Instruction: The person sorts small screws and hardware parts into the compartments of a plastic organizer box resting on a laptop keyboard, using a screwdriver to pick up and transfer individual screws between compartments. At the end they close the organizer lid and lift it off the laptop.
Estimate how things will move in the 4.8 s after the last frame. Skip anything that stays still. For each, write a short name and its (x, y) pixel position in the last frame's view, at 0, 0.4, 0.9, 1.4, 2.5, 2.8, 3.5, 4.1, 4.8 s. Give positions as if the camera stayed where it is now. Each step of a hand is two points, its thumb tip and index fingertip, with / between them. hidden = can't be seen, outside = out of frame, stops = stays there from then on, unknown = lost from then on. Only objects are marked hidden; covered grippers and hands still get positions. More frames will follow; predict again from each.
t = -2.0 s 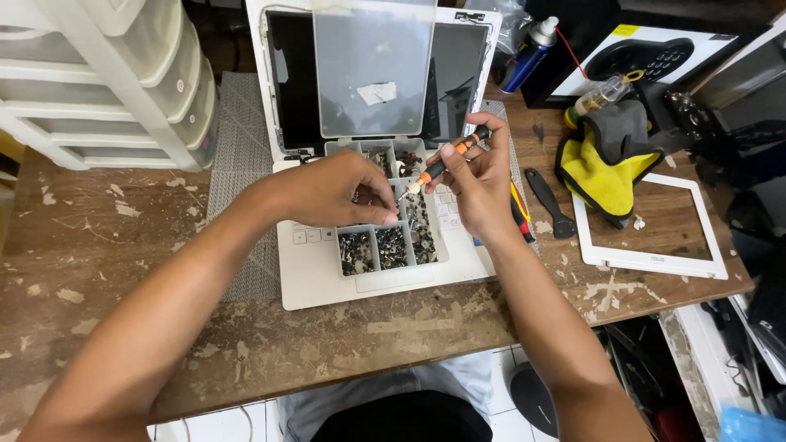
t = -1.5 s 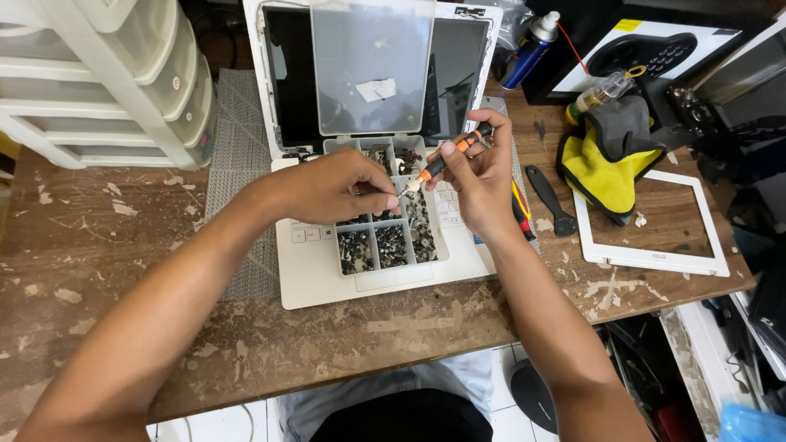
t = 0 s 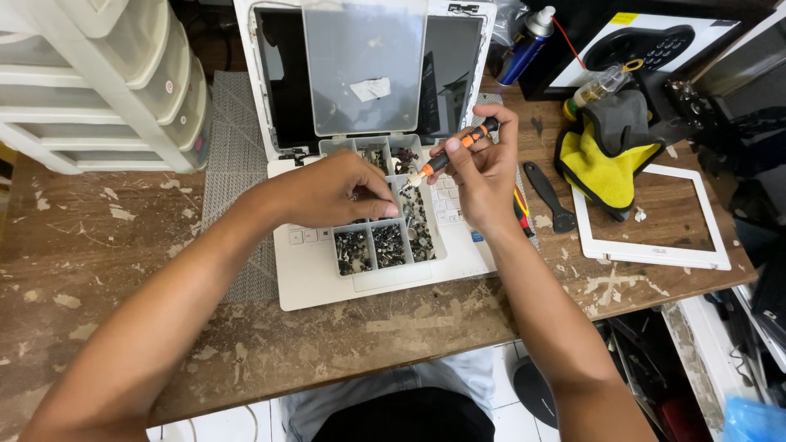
orange and black screwdriver: (452, 150) (465, 154) (477, 157) (486, 152) (481, 139) (475, 145) (467, 147) (469, 148) (468, 154)
left hand: (396, 214)/(404, 220) (388, 236)/(389, 243) (426, 294)/(409, 280) (442, 294)/(413, 306) (416, 210)/(410, 211) (410, 191)/(411, 181) (405, 184)/(414, 175) (405, 182)/(406, 177) (405, 182)/(404, 179)
right hand: (454, 141)/(480, 109) (477, 138)/(496, 103) (485, 139)/(504, 108) (488, 136)/(507, 108) (486, 121)/(505, 104) (486, 128)/(516, 101) (472, 135)/(501, 106) (475, 134)/(506, 106) (469, 141)/(505, 115)

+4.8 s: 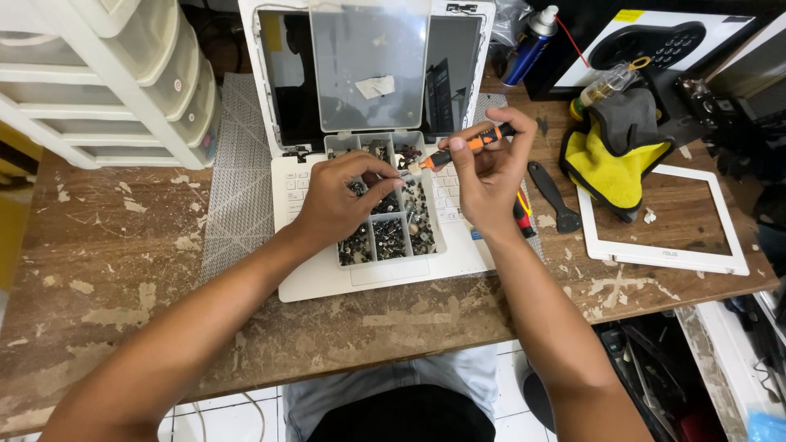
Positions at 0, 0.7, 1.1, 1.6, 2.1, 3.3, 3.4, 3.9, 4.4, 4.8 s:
orange and black screwdriver: (459, 150) (461, 139) (457, 138) (457, 143) (477, 128) (521, 120) (521, 119) (521, 118) (511, 132) (506, 139)
tiny screw: (402, 176) (400, 161) (399, 167) (395, 165) (411, 153) hidden hidden hidden hidden hidden
left hand: (398, 178)/(397, 174) (396, 178)/(395, 157) (394, 172)/(398, 165) (390, 171)/(394, 167) (392, 171)/(390, 144) (400, 176)/(408, 173) stops
right hand: (460, 137)/(495, 111) (471, 124)/(494, 102) (460, 127)/(486, 103) (455, 134)/(483, 120) (479, 115)/(509, 94) (515, 125)/(540, 99) (515, 124)/(539, 100) (512, 121)/(533, 101) (496, 130)/(508, 120) (496, 135)/(500, 132)

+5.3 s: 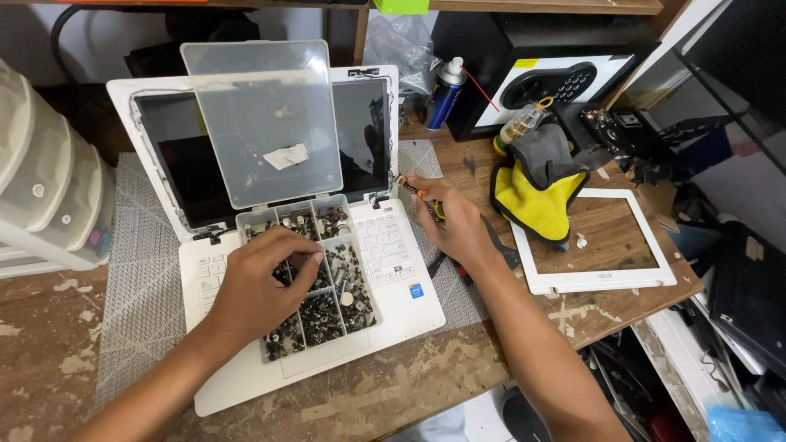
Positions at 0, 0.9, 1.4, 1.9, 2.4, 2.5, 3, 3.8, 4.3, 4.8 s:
orange and black screwdriver: (420, 195) (425, 191) (419, 195) (416, 196) (408, 192) (404, 188) (411, 194) (401, 186) (410, 196) (408, 194)
left hand: (316, 253)/(324, 252) (388, 122)/(389, 131) (384, 110)/(390, 71) (378, 136)/(393, 84) (381, 155)/(395, 96) (380, 163)/(399, 97) (384, 166)/(398, 96) (378, 160)/(397, 97) (366, 143)/(395, 98) (361, 136)/(395, 98)

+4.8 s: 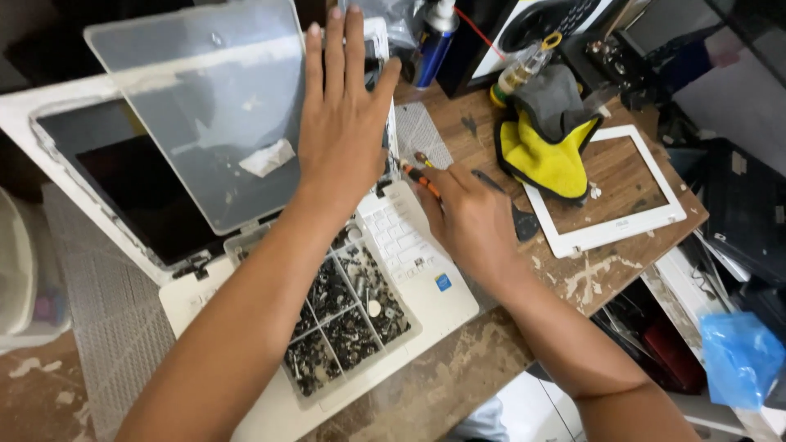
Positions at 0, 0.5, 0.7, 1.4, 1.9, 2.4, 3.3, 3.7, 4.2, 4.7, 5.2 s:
orange and black screwdriver: (424, 182) (424, 175) (414, 167) (418, 177) (416, 173) (412, 174) (411, 176) (406, 171) stops
left hand: (353, 117)/(390, 63) (349, 117)/(390, 64) (354, 118)/(391, 67) (356, 113)/(388, 70) (353, 114)/(389, 70) (358, 110)/(388, 70) (357, 119)/(389, 70) (359, 118)/(388, 71) (359, 96)/(385, 73) (357, 98)/(383, 78) (360, 97)/(382, 78)
right hand: (417, 187)/(424, 176) (427, 183)/(441, 172) (418, 167)/(448, 183) (411, 187)/(434, 167) (409, 186)/(438, 166) (410, 184)/(436, 181) (404, 185)/(428, 183) (403, 170)/(431, 195) (402, 169)/(429, 192) (427, 172)/(425, 183) (407, 163)/(434, 190)

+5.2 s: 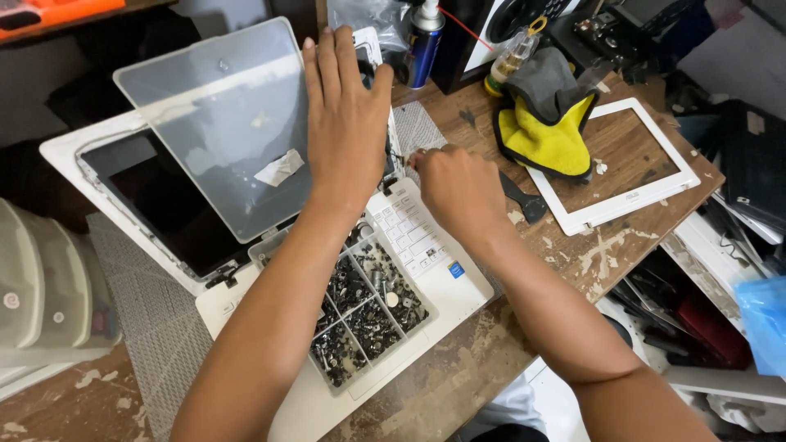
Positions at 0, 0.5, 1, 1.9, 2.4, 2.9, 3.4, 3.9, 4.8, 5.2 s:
orange and black screwdriver: (413, 161) (413, 161) (410, 165) (442, 164) (443, 168) (436, 166) stops
left hand: (358, 101)/(376, 81) (355, 104)/(375, 86) (362, 96)/(377, 83) (377, 128)/(383, 77) (386, 138)/(387, 73) (374, 134)/(385, 80) (374, 141)/(385, 76) (375, 143)/(385, 76) (374, 133)/(385, 82) (363, 125)/(385, 82)
right hand: (409, 158)/(437, 181) (410, 159)/(442, 193) (406, 162)/(427, 179) (437, 162)/(450, 180) (441, 176)/(443, 169) (436, 176)/(435, 160) (433, 173)/(431, 159) (431, 176)/(429, 161) (433, 177)/(436, 168) (431, 178)/(434, 169)

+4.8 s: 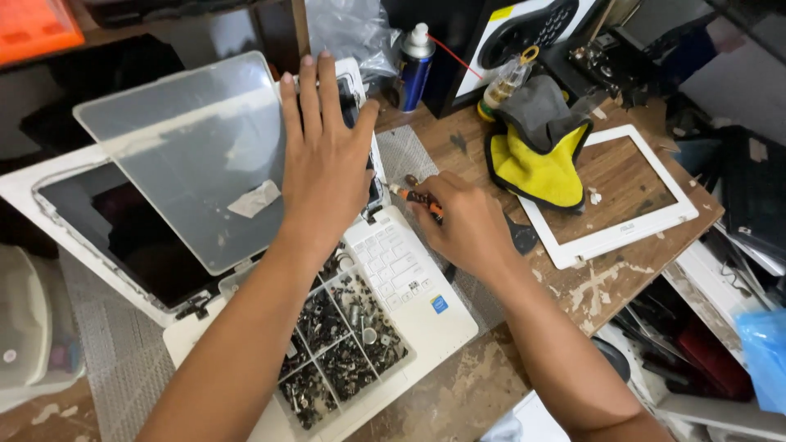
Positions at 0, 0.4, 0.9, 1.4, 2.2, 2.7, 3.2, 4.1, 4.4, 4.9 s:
orange and black screwdriver: (418, 198) (416, 199) (416, 199) (397, 197) (391, 193) (385, 189) (412, 178) (388, 192) (372, 205) (373, 191)
left hand: (356, 160)/(366, 110) (344, 152)/(366, 111) (352, 157)/(366, 111) (344, 133)/(359, 118) (353, 137)/(357, 123) (358, 151)/(353, 117) (374, 157)/(365, 103) (209, 247)/(176, 228) (207, 269)/(179, 249) (227, 258)/(176, 222)
right hand: (416, 207)/(419, 197) (414, 208)/(417, 198) (413, 207)/(416, 198) (403, 202)/(410, 204) (391, 197)/(412, 215) (390, 199)/(408, 208) (411, 190)/(422, 179) (375, 205)/(377, 193) (358, 223)/(350, 214) (350, 212)/(341, 186)

